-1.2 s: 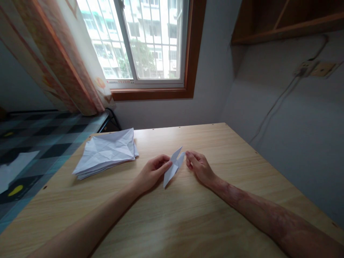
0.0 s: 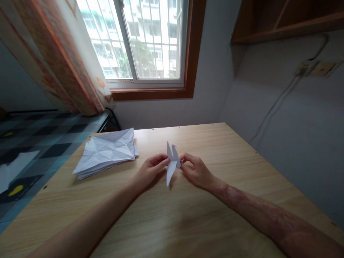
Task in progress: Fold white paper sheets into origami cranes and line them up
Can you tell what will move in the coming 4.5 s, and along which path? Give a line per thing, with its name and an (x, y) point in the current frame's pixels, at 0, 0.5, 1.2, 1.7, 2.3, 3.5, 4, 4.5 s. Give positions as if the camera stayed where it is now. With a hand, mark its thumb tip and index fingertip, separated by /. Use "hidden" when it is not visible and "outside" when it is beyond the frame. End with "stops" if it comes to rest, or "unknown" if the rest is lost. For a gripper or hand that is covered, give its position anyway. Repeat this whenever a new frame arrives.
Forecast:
white origami crane: (173, 162) (175, 155) (175, 157) (174, 156) (210, 134) (202, 135) stops
left hand: (172, 161)/(172, 163) (170, 165)/(172, 155) (167, 161)/(168, 162) (165, 159)/(167, 161) (168, 164)/(167, 164) (168, 165)/(168, 164) (169, 165)/(168, 164) (122, 157)/(117, 141)
right hand: (177, 163)/(175, 166) (181, 156)/(182, 158) (183, 155)/(183, 157) (183, 155)/(184, 157) (213, 140)/(213, 139) (200, 147)/(199, 141) (184, 169)/(177, 154) (184, 168)/(178, 153)

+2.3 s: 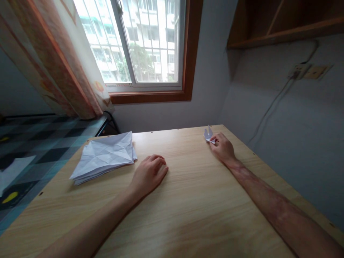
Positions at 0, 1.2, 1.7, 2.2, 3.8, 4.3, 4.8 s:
white origami crane: (209, 136) (201, 138) stops
creased white paper sheet: (106, 154) (106, 154) (106, 154) (106, 154) hidden (147, 148) (171, 158)
left hand: (167, 167)/(166, 167) (167, 168)/(167, 167) (168, 169)/(167, 167) (121, 161)/(116, 144) unknown
right hand: (212, 142)/(211, 142) (199, 149)/(198, 143) (183, 172)/(176, 157) (183, 171)/(177, 156) (183, 171)/(177, 156) (186, 167)/(183, 145) (189, 167)/(178, 159)

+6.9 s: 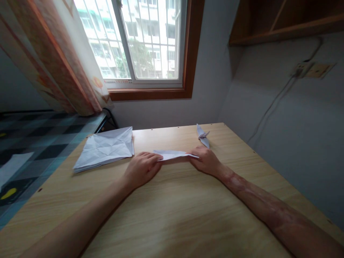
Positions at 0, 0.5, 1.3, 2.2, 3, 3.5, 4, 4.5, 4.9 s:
creased white paper sheet: (174, 155) (173, 162) (176, 162) (173, 166) (171, 166) (172, 165) (173, 164) (171, 167) (171, 167)
left hand: (161, 164)/(163, 162) (159, 158)/(157, 150) (166, 174)/(176, 163) (167, 174)/(175, 160) (166, 172)/(173, 157) (166, 172)/(173, 157) (166, 171)/(175, 165) (166, 173)/(168, 174) (171, 191)/(166, 180)
right hand: (189, 158)/(187, 158) (187, 156)/(190, 159) (185, 162)/(182, 145) (184, 167)/(175, 163) (176, 192)/(171, 162) (186, 189)/(191, 182) (178, 171)/(174, 166) (183, 161)/(178, 159) (179, 173)/(174, 163)

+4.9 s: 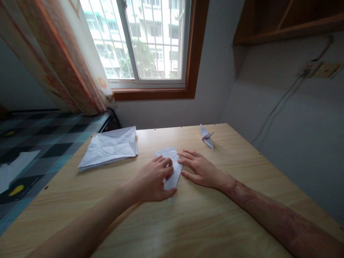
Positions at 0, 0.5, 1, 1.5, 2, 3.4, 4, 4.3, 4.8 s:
creased white paper sheet: (175, 167) (176, 163) (179, 158) (181, 163) (174, 165) (176, 164) (173, 163) (179, 159) (179, 157)
left hand: (175, 191)/(169, 181) (166, 177)/(166, 175) (168, 157)/(165, 162) (169, 168)/(178, 164) (168, 167)/(176, 157) (173, 171)/(175, 165) (170, 169)/(171, 163) (169, 162)/(171, 162) (171, 156)/(173, 155)
right hand: (183, 173)/(177, 163) (180, 181)/(181, 168) (189, 152)/(191, 150) (188, 158)/(185, 157) (178, 183)/(173, 160) (192, 187)/(185, 165) (180, 164)/(178, 164) (185, 160)/(181, 155) (178, 162)/(181, 156)

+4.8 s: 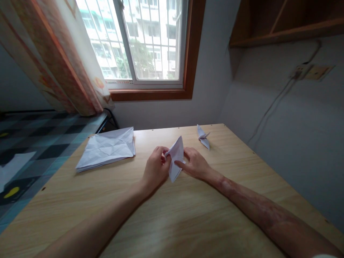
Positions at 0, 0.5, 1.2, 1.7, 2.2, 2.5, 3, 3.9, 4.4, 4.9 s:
creased white paper sheet: (176, 157) (181, 160) (180, 155) (177, 154) (173, 151) (173, 151) (175, 154) (182, 161) (181, 163) (180, 160)
left hand: (169, 156)/(170, 155) (174, 158)/(171, 161) (178, 159)/(176, 152) (172, 155)/(171, 156) (171, 157)/(171, 158) (170, 157)/(170, 160) (172, 156)/(170, 153) (171, 165)/(179, 158) (175, 165)/(179, 156) (176, 166)/(179, 162)
right hand: (175, 162)/(179, 156) (182, 155)/(185, 158) (179, 157)/(181, 155) (185, 154)/(182, 149) (178, 165)/(172, 161) (176, 166)/(173, 158) (175, 169)/(169, 158) (190, 148)/(193, 159) (185, 156)/(186, 157) (185, 156)/(182, 153)

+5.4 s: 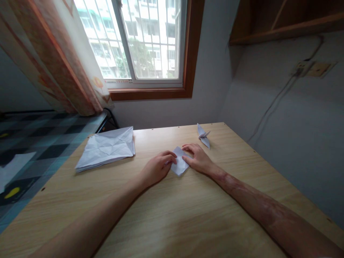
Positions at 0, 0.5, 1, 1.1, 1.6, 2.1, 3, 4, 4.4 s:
creased white paper sheet: (179, 162) (177, 166) (178, 167) (179, 166) (175, 166) (173, 167) (178, 163) (172, 162) (173, 162)
left hand: (171, 163)/(177, 165) (170, 158)/(171, 159) (170, 159)/(171, 159) (172, 160)/(173, 161) (169, 157)/(172, 159) (168, 157)/(172, 157) (175, 165)/(174, 157) (166, 156)/(167, 151) (165, 155)/(171, 152)
right hand: (184, 156)/(181, 152) (185, 159)/(180, 160) (182, 157)/(182, 159) (183, 157)/(182, 158) (180, 162)/(174, 158) (178, 164)/(174, 167) (183, 156)/(189, 165) (179, 164)/(177, 165) (180, 163)/(177, 165)

